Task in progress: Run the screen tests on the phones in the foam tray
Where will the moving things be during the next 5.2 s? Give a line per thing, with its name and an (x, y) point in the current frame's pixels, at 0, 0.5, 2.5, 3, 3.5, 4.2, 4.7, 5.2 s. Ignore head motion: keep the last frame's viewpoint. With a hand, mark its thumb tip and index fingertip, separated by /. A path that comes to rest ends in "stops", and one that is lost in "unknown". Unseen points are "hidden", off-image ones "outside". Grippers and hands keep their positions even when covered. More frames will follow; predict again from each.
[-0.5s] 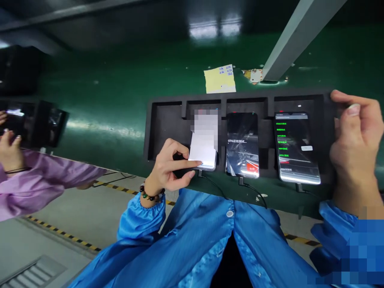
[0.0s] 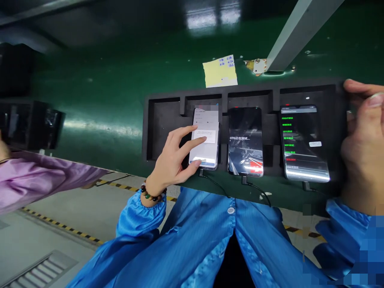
short black adapter cable: (321, 193) (321, 193) (382, 213) (366, 201) outside outside stops
short black adapter cable: (261, 192) (261, 192) (261, 192) (261, 192) (261, 192) (250, 190) (308, 235) outside
short black adapter cable: (217, 184) (217, 184) (217, 184) (217, 184) (217, 184) (218, 188) (219, 197) (231, 207)
left hand: (200, 161)/(207, 139) (204, 166)/(206, 131) unknown

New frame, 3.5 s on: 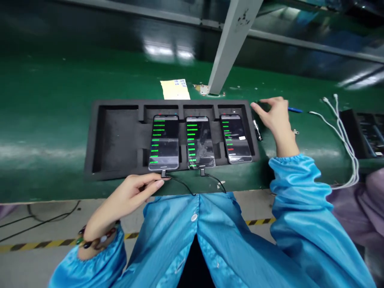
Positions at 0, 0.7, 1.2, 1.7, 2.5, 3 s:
short black adapter cable: (282, 128) (269, 119) stops
short black adapter cable: (217, 180) (208, 181) (243, 199) (270, 110) (259, 110) (259, 110)
short black adapter cable: (182, 183) (180, 185) (180, 194) (193, 201) (246, 182) (272, 115)
left hand: (162, 186)/(165, 186) (165, 172)/(175, 175) (166, 169)/(168, 176) (164, 169)/(167, 178) (242, 172)/(247, 164) (81, 131)/(81, 127)
right hand: (261, 99)/(261, 112) (199, 174)/(201, 179) (245, 191)/(241, 195) (253, 95)/(260, 97) (240, 201)/(228, 199) (276, 97)/(277, 99)

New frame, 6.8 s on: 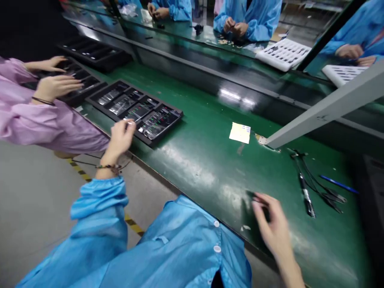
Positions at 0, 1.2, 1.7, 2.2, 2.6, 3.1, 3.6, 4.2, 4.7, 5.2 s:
black foam tray with four phones: (134, 111) (146, 122) (187, 150) (213, 156) (211, 150) stops
smartphone with green test list: (163, 120) (163, 120) (259, 182) (310, 190) (311, 171) (315, 147) (312, 143) (311, 145) (318, 146) (323, 146)
left hand: (139, 126)/(133, 121) (113, 105)/(104, 106) (167, 136)/(152, 124) (254, 157)/(254, 151) (276, 150)/(271, 148) (276, 163)/(281, 154) (276, 159)/(280, 154) (268, 171)/(276, 153) (269, 171)/(277, 153) (271, 167)/(278, 154)

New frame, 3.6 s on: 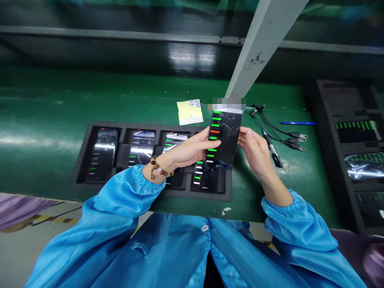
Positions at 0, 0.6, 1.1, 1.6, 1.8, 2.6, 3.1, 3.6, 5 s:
smartphone with green test list: (224, 137) (227, 137) (234, 138) (239, 139) (255, 136) (243, 134) (257, 138) (207, 136) (163, 126)
short black adapter cable: hidden hidden hidden hidden hidden (278, 109) outside (296, 148) (224, 164)
left hand: (223, 140)/(231, 127) (222, 156)/(229, 126) (223, 157)/(229, 126) (223, 152)/(230, 127) (218, 140)/(229, 123) (213, 132)/(226, 121) (213, 132)/(226, 124) (198, 111)/(229, 121) (181, 107)/(216, 108)
right hand: (246, 131)/(231, 130) (242, 134)/(229, 133) (241, 135)/(229, 135) (246, 131)/(230, 134) (277, 119)/(265, 123) (273, 95)/(275, 99) outside (285, 145)/(292, 136) (213, 168)/(218, 160)

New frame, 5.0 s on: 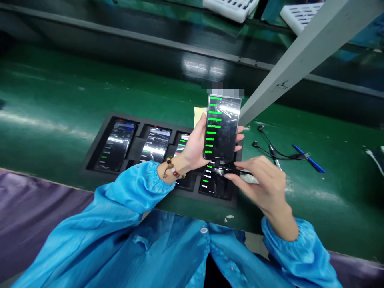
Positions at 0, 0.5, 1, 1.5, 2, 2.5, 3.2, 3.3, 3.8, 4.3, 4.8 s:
smartphone with green test list: (222, 128) (225, 127) (230, 135) (237, 145) (238, 147) (238, 148) (240, 158) (240, 158) (240, 149) stops
short black adapter cable: (237, 170) (241, 169) (256, 185) stops
left hand: (205, 112)/(237, 118) (222, 126)/(234, 114) (231, 146)/(237, 120) (227, 130)/(246, 135) (233, 133)/(246, 135) (233, 133)/(248, 137) (249, 154)/(252, 133) (248, 153)/(252, 135) (232, 132)/(249, 146) (239, 138)/(252, 147) (238, 148)/(247, 150)
right hand: (226, 173)/(233, 165) (249, 171)/(251, 174) (256, 159)/(247, 163) (248, 152)/(260, 130) (242, 153)/(259, 131) (245, 152)/(258, 132) (248, 159)/(258, 137) (243, 160)/(257, 137) (222, 173)/(258, 133) (252, 157)/(256, 132) (253, 158)/(259, 135)

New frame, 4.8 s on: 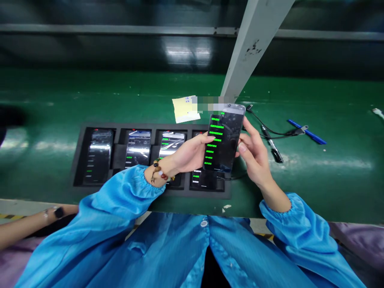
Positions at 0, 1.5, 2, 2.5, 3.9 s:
smartphone with green test list: (224, 139) (203, 145) (205, 145) (204, 141) (206, 144)
left hand: (217, 138)/(230, 138) (178, 109)/(222, 130) (183, 113)/(223, 134) (179, 111)/(219, 123) (187, 111)/(221, 122)
right hand: (238, 146)/(243, 117) (252, 140)/(241, 124) (251, 139)/(238, 127) (202, 170)/(225, 125) (214, 171)/(205, 155)

